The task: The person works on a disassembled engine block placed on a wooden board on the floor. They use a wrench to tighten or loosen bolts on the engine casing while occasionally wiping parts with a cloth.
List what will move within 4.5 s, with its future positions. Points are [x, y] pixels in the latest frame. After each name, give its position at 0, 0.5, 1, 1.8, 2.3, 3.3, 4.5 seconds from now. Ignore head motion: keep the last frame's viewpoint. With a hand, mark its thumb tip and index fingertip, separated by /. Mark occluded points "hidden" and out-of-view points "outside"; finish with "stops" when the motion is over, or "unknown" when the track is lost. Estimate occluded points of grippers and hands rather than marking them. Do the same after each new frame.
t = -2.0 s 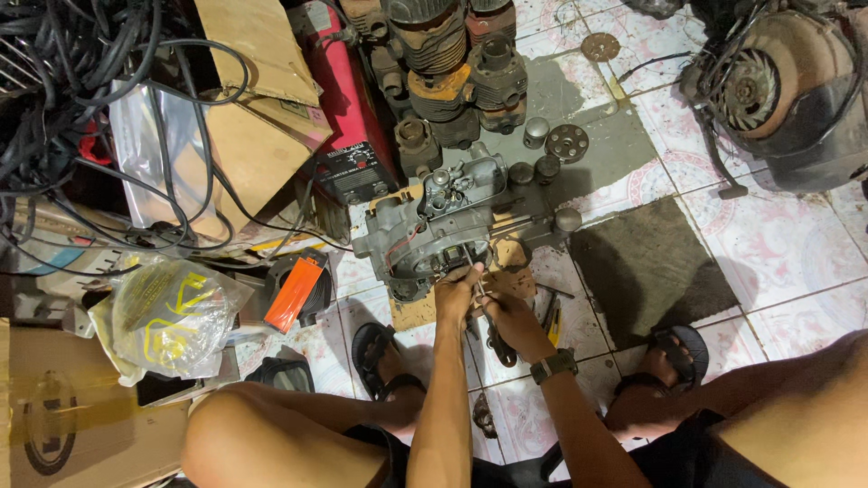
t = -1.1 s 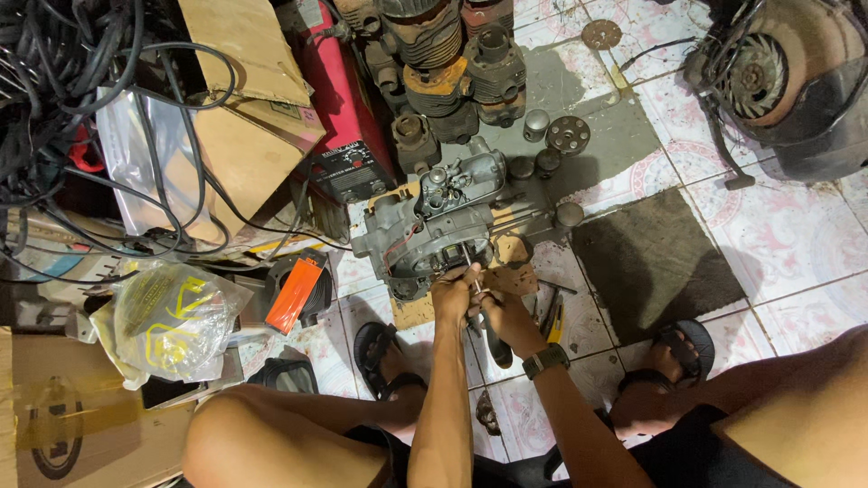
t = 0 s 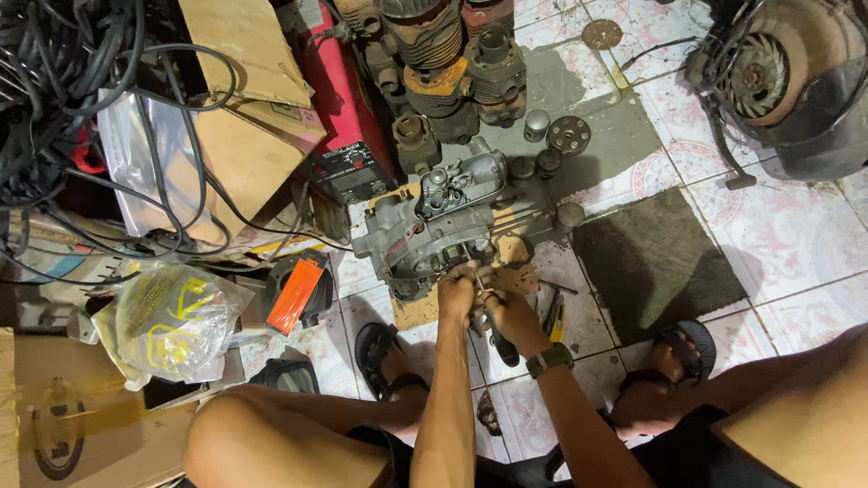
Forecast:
left hand: [473, 262]/[478, 266] [478, 264]/[481, 268] [472, 260]/[464, 267] [467, 251]/[456, 260] stops

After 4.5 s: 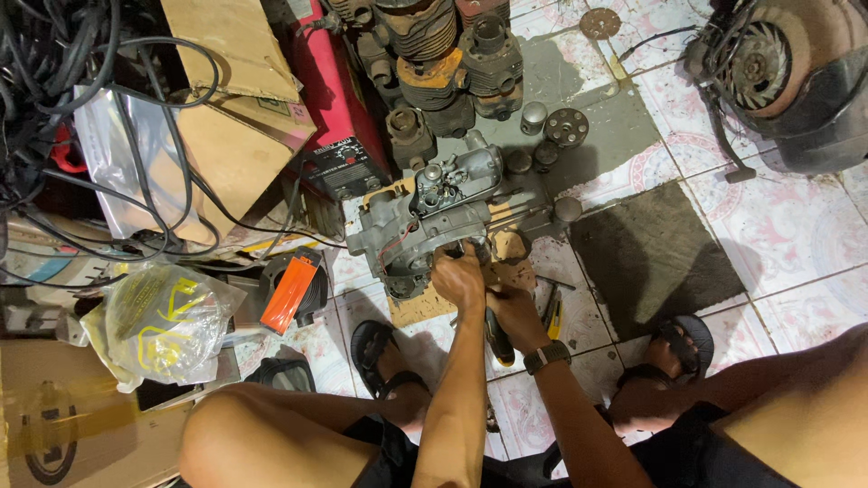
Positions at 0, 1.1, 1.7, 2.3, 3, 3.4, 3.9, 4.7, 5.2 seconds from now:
black and yellow screwdriver: [490, 314] [490, 315] [491, 316] [492, 316] [492, 315] [492, 315] [493, 316] [496, 319] [510, 314]
left hand: [466, 248]/[450, 257] [468, 250]/[454, 257] [468, 251]/[456, 258] [468, 248]/[456, 258] [467, 249]/[454, 257] [467, 250]/[455, 259] [469, 249]/[457, 257] [477, 253]/[467, 259] [498, 251]/[489, 254]
right hand: [482, 290]/[479, 295] [487, 300]/[482, 308] [485, 296]/[481, 300] [489, 302]/[485, 306] [495, 301]/[493, 306] [491, 302]/[488, 306] [490, 305]/[492, 309] [496, 310]/[491, 309] [510, 311]/[506, 308]

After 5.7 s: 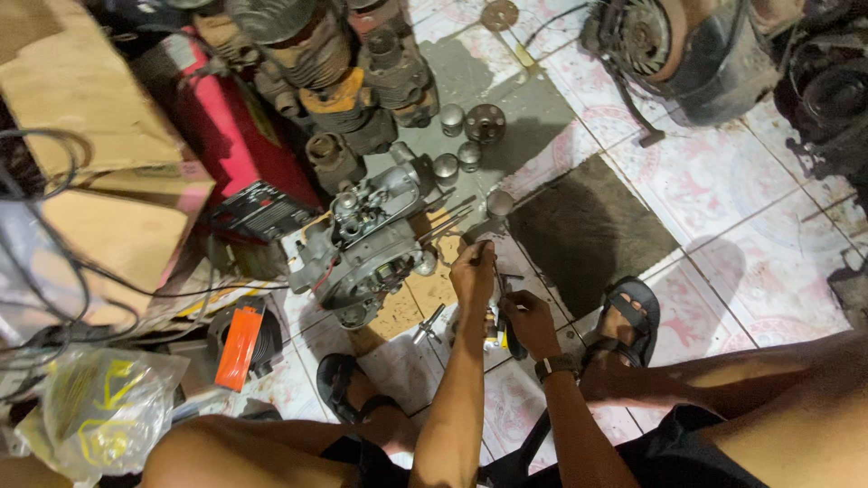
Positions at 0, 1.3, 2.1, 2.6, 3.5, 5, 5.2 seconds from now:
black and yellow screwdriver: [509, 312] [561, 259] [469, 322] [473, 315] [453, 254] [458, 265] [452, 284]
round stator plate with coils and wire: [392, 274] [392, 274] [392, 274] [392, 274] [400, 273] [397, 282] [401, 290]
left hand: [492, 244]/[490, 244] [514, 227]/[514, 232] [463, 292]/[462, 288] [429, 284]/[431, 286] [365, 267]/[385, 277] [368, 280]/[382, 296] [373, 283]/[384, 296]
right hand: [504, 298]/[503, 299] [560, 252]/[558, 256] [460, 312]/[469, 315] [461, 314]/[460, 304] [444, 268]/[439, 255] [449, 278]/[465, 270] [430, 296]/[425, 273]

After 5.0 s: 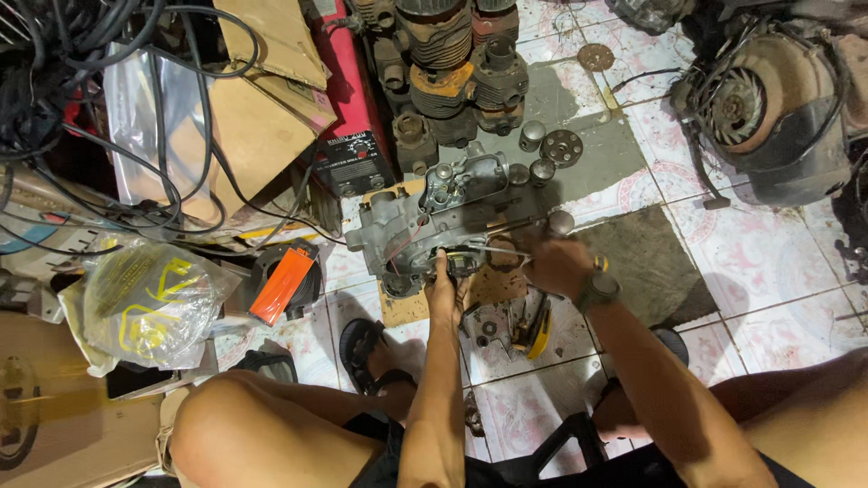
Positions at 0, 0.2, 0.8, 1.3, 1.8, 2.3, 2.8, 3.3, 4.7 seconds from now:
black and yellow screwdriver: [536, 256] [524, 273] [497, 287] [506, 294] [534, 316] [621, 312] [708, 285] [716, 248] [674, 259]
round stator plate with coils and wire: [460, 262] [462, 269] [467, 281] [470, 289] [502, 327] [570, 329] [651, 259] [671, 231] [657, 237]
left hand: [443, 249]/[438, 272] [447, 252]/[440, 273] [446, 251]/[451, 275] [457, 252]/[460, 257] [488, 294]/[480, 300] [556, 307]/[553, 304] [633, 244]/[627, 244] [645, 215]/[640, 216] [651, 247]/[639, 261]
right hand: [526, 266]/[538, 264] [500, 278]/[499, 257] [472, 292]/[479, 274] [475, 288]/[485, 278] [508, 317]/[526, 331] [594, 306]/[605, 301] [683, 264]/[687, 276] [705, 223]/[710, 238] [664, 256]/[674, 267]

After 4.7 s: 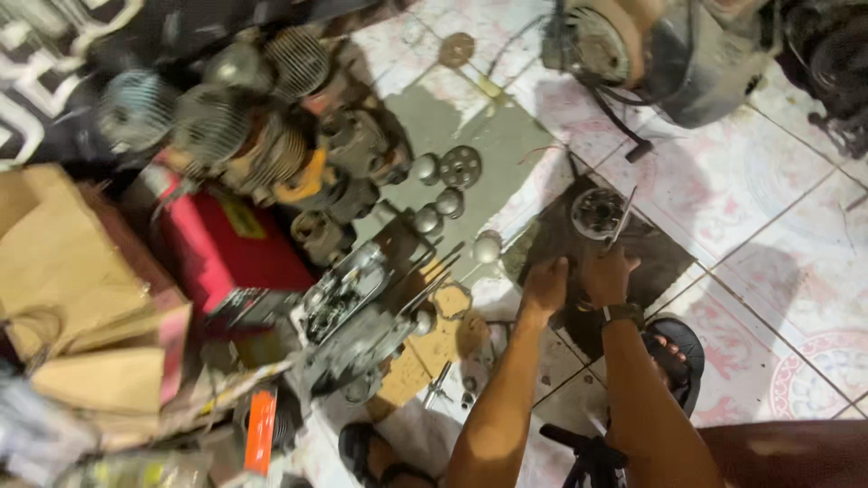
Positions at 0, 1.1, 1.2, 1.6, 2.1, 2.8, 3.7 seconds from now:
black and yellow screwdriver: [613, 241] [471, 399] [474, 395] [469, 400] [484, 402] [482, 385] [459, 377]
left hand: [566, 258]/[569, 268] [461, 420]/[468, 406] [462, 426]/[471, 415] [458, 407]/[465, 402] [466, 413]/[470, 411] [435, 421]/[440, 414] [443, 396]/[436, 389]
right hand: [600, 244]/[619, 248] [470, 408]/[477, 412] [472, 404]/[479, 406] [463, 412]/[468, 391] [478, 401]/[487, 394] [475, 384]/[481, 375] [458, 418]/[452, 400]

